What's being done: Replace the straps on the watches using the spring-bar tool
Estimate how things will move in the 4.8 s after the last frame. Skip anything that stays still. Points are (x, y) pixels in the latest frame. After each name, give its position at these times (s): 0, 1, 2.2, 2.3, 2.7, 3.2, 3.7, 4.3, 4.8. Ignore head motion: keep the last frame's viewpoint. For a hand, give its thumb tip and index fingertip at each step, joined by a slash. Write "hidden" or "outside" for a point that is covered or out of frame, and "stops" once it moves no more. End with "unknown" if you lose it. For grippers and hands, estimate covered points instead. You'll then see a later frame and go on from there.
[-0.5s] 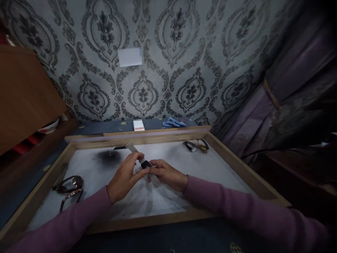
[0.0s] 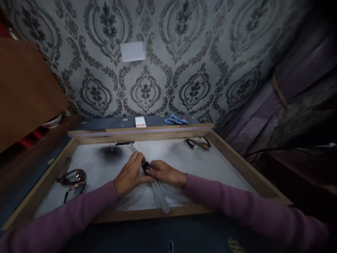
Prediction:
thin metal spring-bar tool: (154, 162) (154, 164) (151, 155) stops
left hand: (153, 178)/(147, 165) (153, 180)/(150, 161) (150, 184)/(150, 155) stops
right hand: (144, 171)/(152, 174) (151, 177)/(154, 179) (152, 148)/(152, 154) (152, 151)/(151, 157) (152, 152)/(153, 158) stops

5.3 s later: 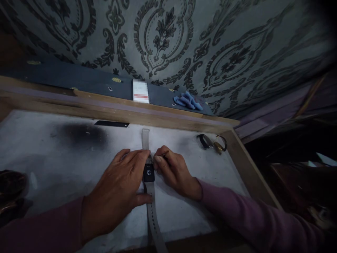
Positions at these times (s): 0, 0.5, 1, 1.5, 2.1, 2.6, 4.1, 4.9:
black smartwatch with grey strap: (149, 173) (149, 173) (149, 173) (149, 174) (149, 174) (149, 175) (148, 180) (149, 178)
thin metal spring-bar tool: (158, 157) (159, 157) (159, 160) (160, 157) (159, 161) (159, 159) (160, 169) (158, 166)
left hand: (146, 195)/(153, 157) (148, 193)/(154, 158) (147, 195)/(152, 158) (148, 195)/(156, 159) (148, 195)/(155, 158) (148, 198)/(156, 159) (143, 163)/(146, 172) (145, 175)/(143, 177)
right hand: (156, 156)/(157, 164) (156, 156)/(157, 164) (154, 161)/(156, 170) (154, 158)/(157, 165) (155, 161)/(156, 169) (155, 161)/(157, 169) (153, 170)/(152, 177) (155, 168)/(151, 172)

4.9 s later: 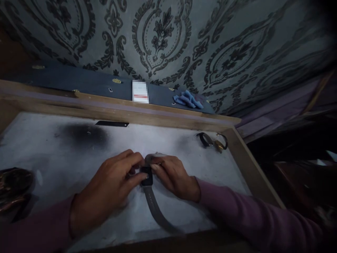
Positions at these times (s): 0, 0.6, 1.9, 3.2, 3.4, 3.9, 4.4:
left hand: (143, 172)/(141, 174) (149, 187)/(144, 175) (148, 186)/(144, 176) (147, 187)/(145, 175) (147, 189)/(144, 174) (148, 187)/(145, 174) (148, 185)/(145, 174)
right hand: (153, 165)/(150, 170) (153, 159)/(155, 166) (149, 172)/(149, 178) (150, 168)/(151, 175) stops

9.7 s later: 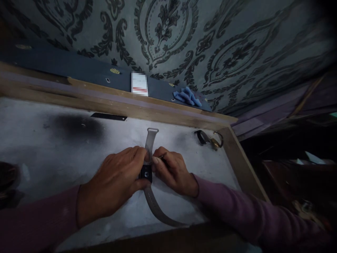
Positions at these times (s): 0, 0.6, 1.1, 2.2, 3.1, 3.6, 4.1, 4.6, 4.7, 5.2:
left hand: (143, 180)/(143, 169) (143, 179)/(144, 168) (143, 179)/(143, 168) (144, 180)/(144, 169) (144, 179)/(143, 169) (145, 179)/(143, 170) (144, 179)/(144, 171) (147, 175)/(148, 169) (147, 176)/(149, 170) (148, 181)/(152, 167)
right hand: (154, 159)/(156, 167) (154, 158)/(156, 166) (153, 158)/(155, 166) (151, 160)/(153, 169) (152, 159)/(155, 167) (152, 160)/(154, 168) (153, 160)/(154, 168) (155, 155)/(156, 164) (156, 155)/(156, 163) (162, 159)/(159, 165)

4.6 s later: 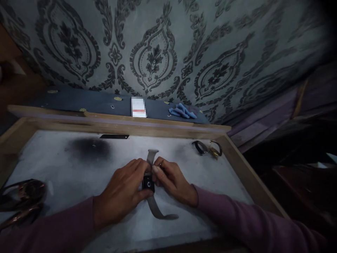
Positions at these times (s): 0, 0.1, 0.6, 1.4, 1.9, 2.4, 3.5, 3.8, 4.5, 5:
thin metal spring-bar tool: (159, 165) (160, 164) (161, 171) (160, 172) (161, 171) (161, 172) (159, 175) (160, 173) stops
left hand: (149, 187)/(149, 181) (149, 188)/(150, 181) (150, 193)/(153, 179) (150, 193)/(151, 180) (150, 193)/(152, 177) (150, 193)/(151, 179) (151, 193)/(150, 180) stops
right hand: (153, 167)/(156, 175) (154, 167)/(156, 175) (159, 170)/(159, 176) (157, 171)/(158, 179) (158, 170)/(160, 178) (157, 172)/(159, 179) (154, 176)/(156, 185) (154, 174)/(156, 182) (153, 173)/(155, 180) (152, 173)/(154, 179)

